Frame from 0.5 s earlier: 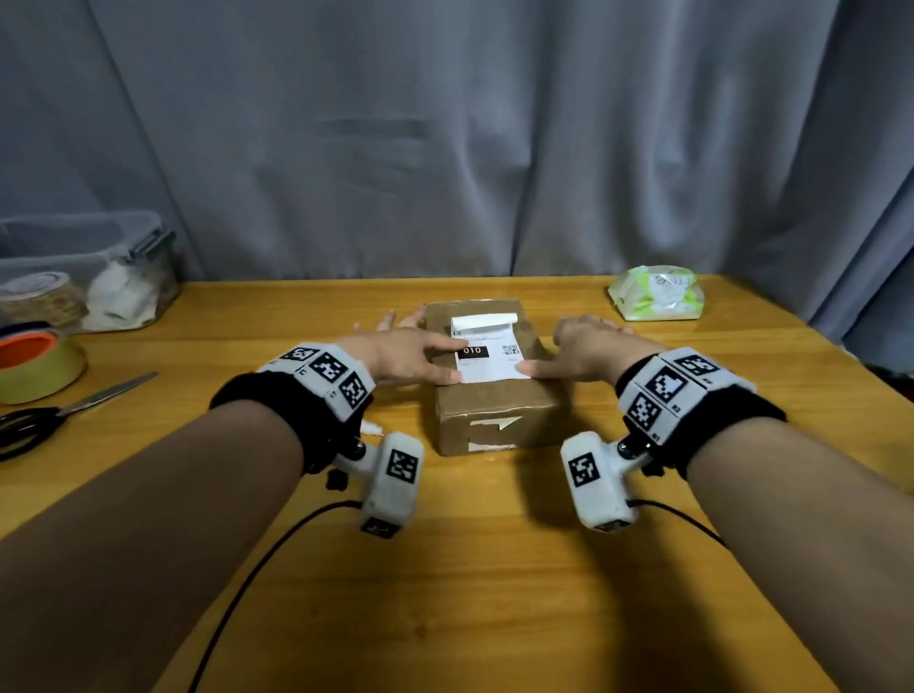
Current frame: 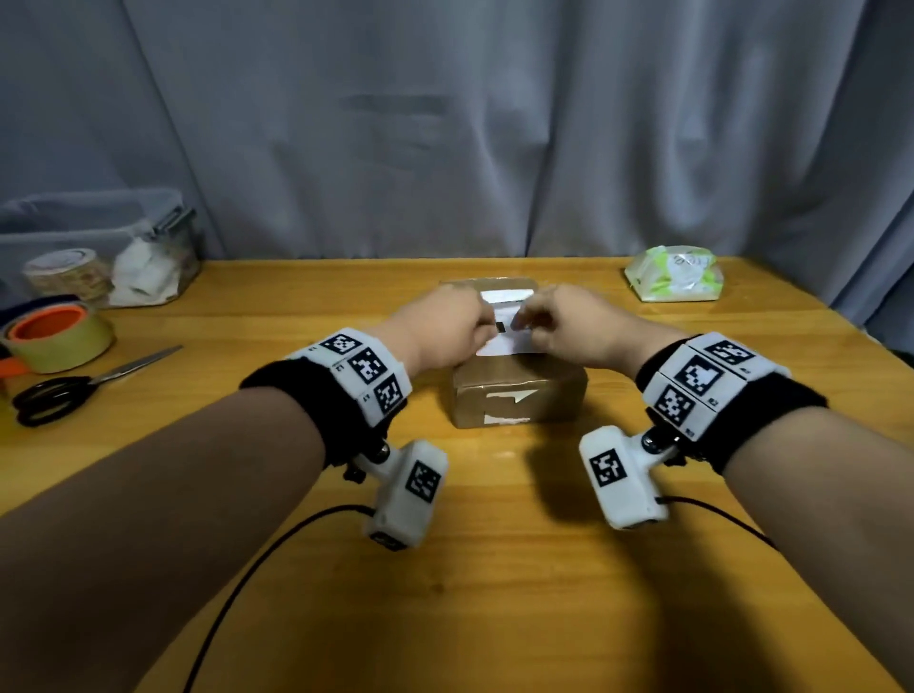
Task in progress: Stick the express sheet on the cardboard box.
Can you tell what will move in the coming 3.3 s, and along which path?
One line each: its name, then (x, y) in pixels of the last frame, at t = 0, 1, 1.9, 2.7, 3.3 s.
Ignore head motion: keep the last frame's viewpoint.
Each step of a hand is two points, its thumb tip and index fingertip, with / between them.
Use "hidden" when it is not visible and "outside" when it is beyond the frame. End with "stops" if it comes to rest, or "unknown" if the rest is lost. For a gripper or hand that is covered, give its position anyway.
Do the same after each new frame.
left hand: (497, 329)/(488, 333) (508, 322)/(495, 289) (492, 296)/(487, 276) (490, 341)/(470, 295) (490, 349)/(477, 308)
right hand: (529, 333)/(517, 332) (507, 304)/(502, 304) (491, 287)/(493, 278) (511, 319)/(512, 296) (514, 329)/(504, 310)

